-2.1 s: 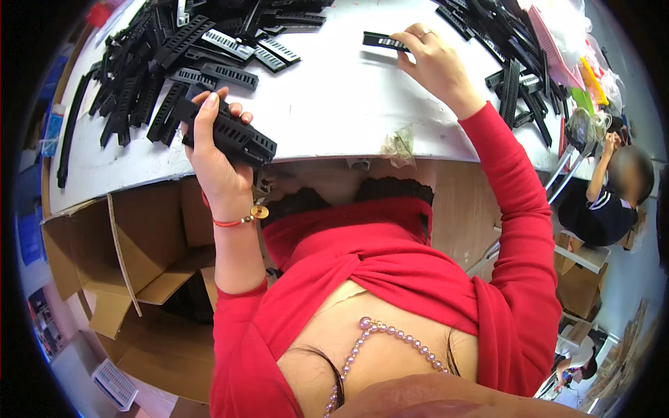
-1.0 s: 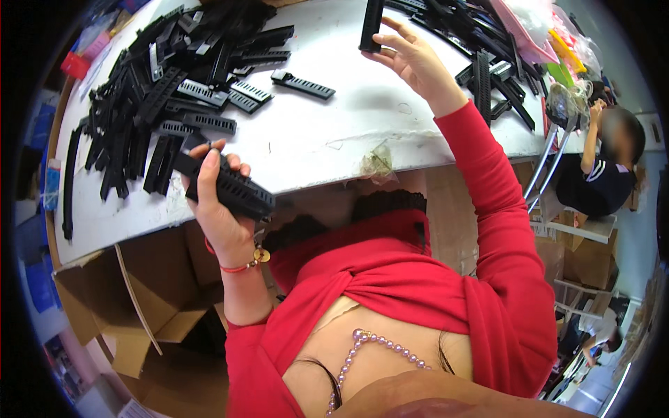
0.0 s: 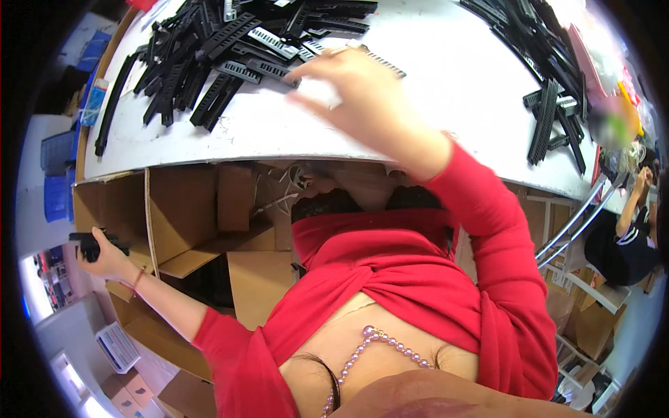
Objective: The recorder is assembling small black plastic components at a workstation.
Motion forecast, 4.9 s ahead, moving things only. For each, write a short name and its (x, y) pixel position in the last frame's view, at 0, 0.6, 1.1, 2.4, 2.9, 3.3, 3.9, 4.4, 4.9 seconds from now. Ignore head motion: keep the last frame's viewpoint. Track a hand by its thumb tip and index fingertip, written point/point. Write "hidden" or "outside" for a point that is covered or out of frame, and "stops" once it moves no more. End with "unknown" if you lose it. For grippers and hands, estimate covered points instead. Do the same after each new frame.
black slotted plastic strip: (383, 64) (331, 92) hidden hidden hidden hidden hidden hidden hidden
black slotted plastic strip: hidden hidden hidden hidden (483, 113) (447, 118) (441, 117) stops
black slotted plastic strip: hidden hidden hidden hidden (440, 78) (440, 78) (440, 78) (440, 78) (448, 93)
left hand: (91, 230)/(84, 241) (317, 141)/(299, 82) outside (448, 27)/(445, 2) (456, 80)/(469, 66) (439, 129)/(448, 103) (417, 125)/(427, 105) (387, 126)/(422, 115) (421, 87)/(427, 75)
right hand: (290, 103)/(297, 78) (363, 100)/(354, 88) (427, 63)/(424, 55) (431, 56)/(433, 53) (497, 107)/(482, 93) (464, 127)/(468, 121) (487, 81)/(490, 70) (486, 79)/(489, 72) (496, 81)/(502, 70)

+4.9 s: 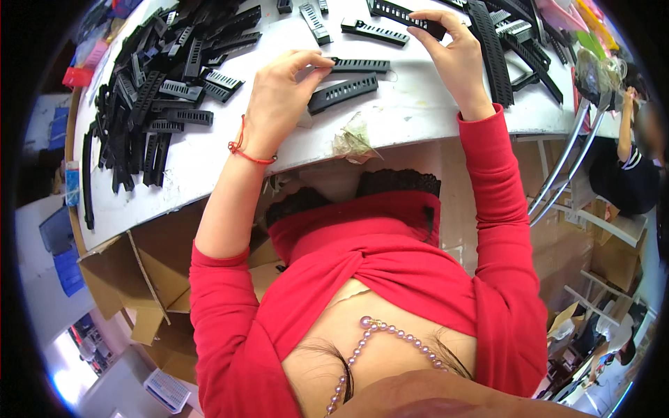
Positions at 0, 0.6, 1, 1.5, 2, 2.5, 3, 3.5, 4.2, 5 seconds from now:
black slotted plastic strip: (359, 66) (215, 124) (154, 168) stops
black slotted plastic strip: (406, 17) (388, 35) (357, 35) (332, 38) hidden hidden hidden hidden hidden hidden
black slotted plastic strip: (374, 32) (374, 32) (374, 32) (374, 32) (381, 29) (337, 32) hidden hidden hidden hidden
black slotted plastic strip: hidden (376, 4) (376, 4) (376, 4) (376, 4) (376, 4) (376, 4) outside (342, 90) (350, 96)
black slotted plastic strip: (315, 24) (315, 24) (315, 24) (315, 24) (315, 24) (315, 24) (315, 24) (315, 24) (314, 24) (339, 66)
left hand: (326, 73)/(329, 57) (186, 60)/(185, 40) (325, 60)/(334, 43) (325, 74)/(317, 42) (185, 87)/(171, 82) (141, 74)/(132, 62) (217, 43)/(219, 22) (268, 46)/(263, 26) (319, 87)/(332, 72) (313, 84)/(318, 59)
right hand: (413, 31)/(414, 17) (396, 50)/(403, 33) (376, 35)/(343, 25) (350, 43)/(326, 25) (393, 38)/(398, 26) (367, 38)/(372, 38) (355, 27)/outside outside (308, 26)/(332, 20) outside

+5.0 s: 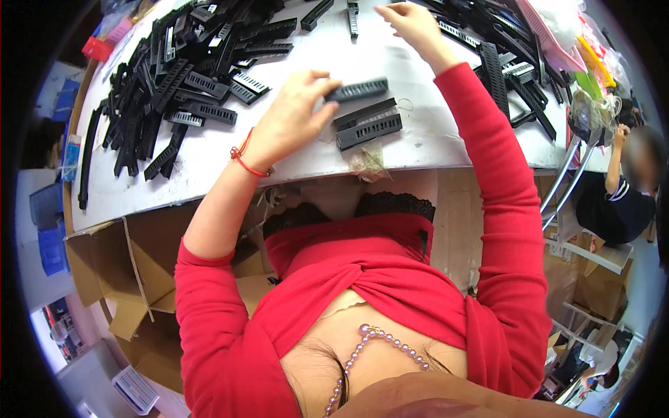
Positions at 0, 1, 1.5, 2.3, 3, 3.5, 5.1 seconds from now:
black slotted plastic strip: (353, 19) (306, 59) (287, 64) (292, 63) (348, 72) (379, 86) (379, 86)
black slotted plastic strip: hidden hidden outside (377, 21) (368, 29) hidden hidden
left hand: (331, 104)/(339, 81) (280, 76)/(284, 48) (256, 88)/(256, 71) (252, 88)/(262, 71) (307, 88)/(313, 73) (218, 16)/(217, 3) outside
right hand: (377, 12)/(381, 16) (331, 47)/(320, 43) (321, 12)/(301, 5) (391, 34)/(386, 15) (378, 36)/(373, 23) (374, 43)/(374, 27) (364, 60)/(356, 55)

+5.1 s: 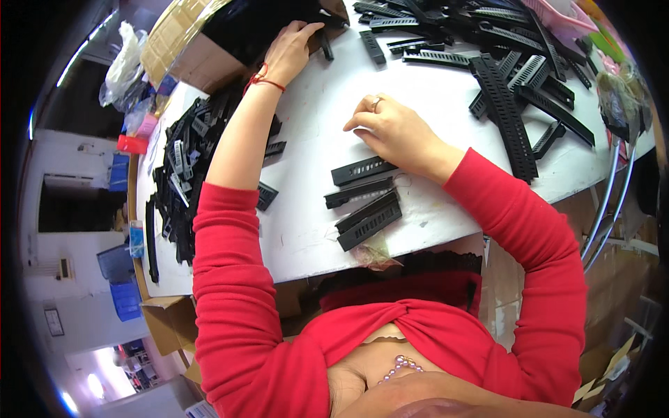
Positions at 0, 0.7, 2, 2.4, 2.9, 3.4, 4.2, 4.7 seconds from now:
black slotted plastic strip: (324, 44) (315, 89) (330, 57) (298, 131) (359, 167) (370, 169) stops
black slotted plastic strip: hidden hidden hidden hidden (286, 54) (340, 65) (363, 160) (368, 155)
left hand: (306, 40)/(315, 28) (301, 91)/(302, 72) (297, 74)/(309, 62) (280, 150)/(286, 130) (272, 56)/(281, 38) (319, 66)/(320, 37) (300, 63)/(314, 54) (352, 38)/(361, 22)
right hand: (361, 132)/(351, 129) (363, 128)/(352, 126) (365, 130)/(354, 126) (366, 100)/(356, 91) (346, 152)/(355, 150) (368, 81)/(365, 96) (347, 156)/(345, 151) (347, 126)/(355, 137)

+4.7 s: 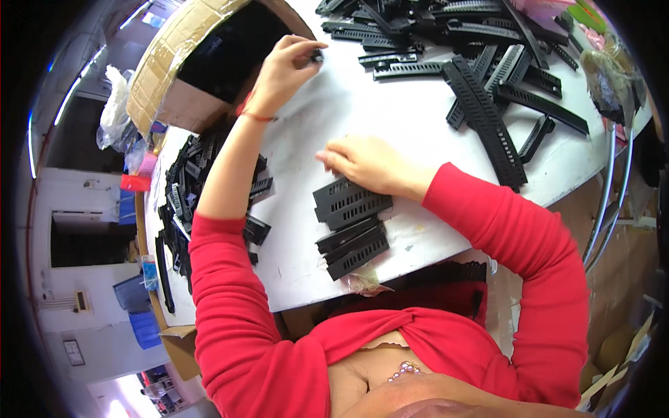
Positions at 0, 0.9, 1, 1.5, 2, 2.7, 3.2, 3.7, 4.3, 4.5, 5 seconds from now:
black slotted plastic strip: (316, 55) (287, 134) (313, 126) (331, 116) hidden hidden hidden hidden hidden hidden hidden
black slotted plastic strip: hidden hidden hidden hidden hidden (245, 126) (251, 135) (323, 128) hidden hidden hidden
left hand: (317, 64)/(323, 45) (284, 141)/(274, 116) (312, 134)/(303, 102) (309, 144)/(306, 119) (175, 183)/(160, 177) (237, 134)/(239, 120) (242, 140)/(240, 131) (310, 134)/(305, 92) (157, 190)/(150, 186) (215, 127)/(211, 118) (301, 33)/(277, 18)
right hand: (321, 158)/(333, 166) (315, 152)/(306, 134) (318, 155)/(307, 137) (321, 143)/(318, 134) (339, 140)/(336, 137) (344, 149)/(344, 149) (336, 148)/(332, 138) (326, 143)/(322, 128) (330, 149)/(318, 128) (334, 155)/(321, 137) (341, 170)/(321, 157)

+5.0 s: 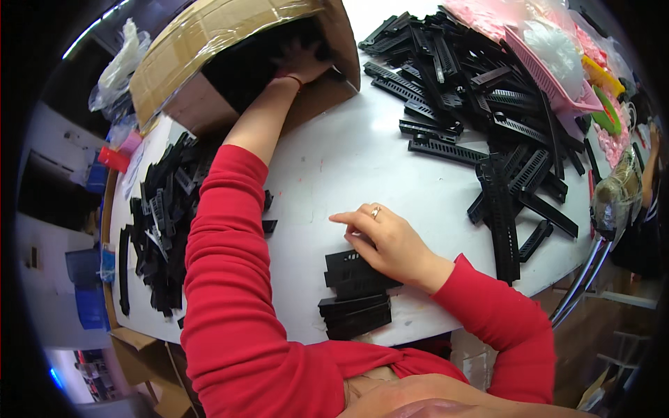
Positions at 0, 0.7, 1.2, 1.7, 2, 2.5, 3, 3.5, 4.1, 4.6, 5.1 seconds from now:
black slotted plastic strip: hidden hidden (357, 170) (349, 185) (348, 186) hidden hidden hidden hidden hidden hidden
black slotted plastic strip: hidden hidden (367, 183) (347, 198) (351, 199) (354, 195) (337, 201) (160, 176) hidden hidden hidden
black slotted plastic strip: hidden hidden hidden (330, 176) (330, 176) (330, 176) (330, 176) (330, 176) (325, 188) (364, 264) (364, 264)
black slotted plastic strip: hidden hidden hidden (355, 147) (355, 147) (355, 147) (355, 147) (355, 147) (355, 147) (364, 133) (324, 234)
left hand: (332, 62)/(312, 36) (316, 84)/(307, 62) (347, 160)/(352, 139) (306, 193)/(305, 168) (332, 211)/(327, 173) (268, 185)/(269, 171) (168, 191)/(161, 184) (169, 193)/(159, 183) (261, 196)/(260, 178) (309, 210)/(311, 192) (289, 197)/(315, 182)
right hand: (354, 237)/(338, 220) (350, 236)/(336, 227) (361, 194)/(363, 169) (368, 203)/(367, 178) (367, 203)/(366, 184) (370, 198)/(372, 178) (366, 200)/(356, 201) (379, 184)/(370, 167) (343, 189)/(342, 170) (364, 139)/(375, 130) (351, 224)/(349, 221)

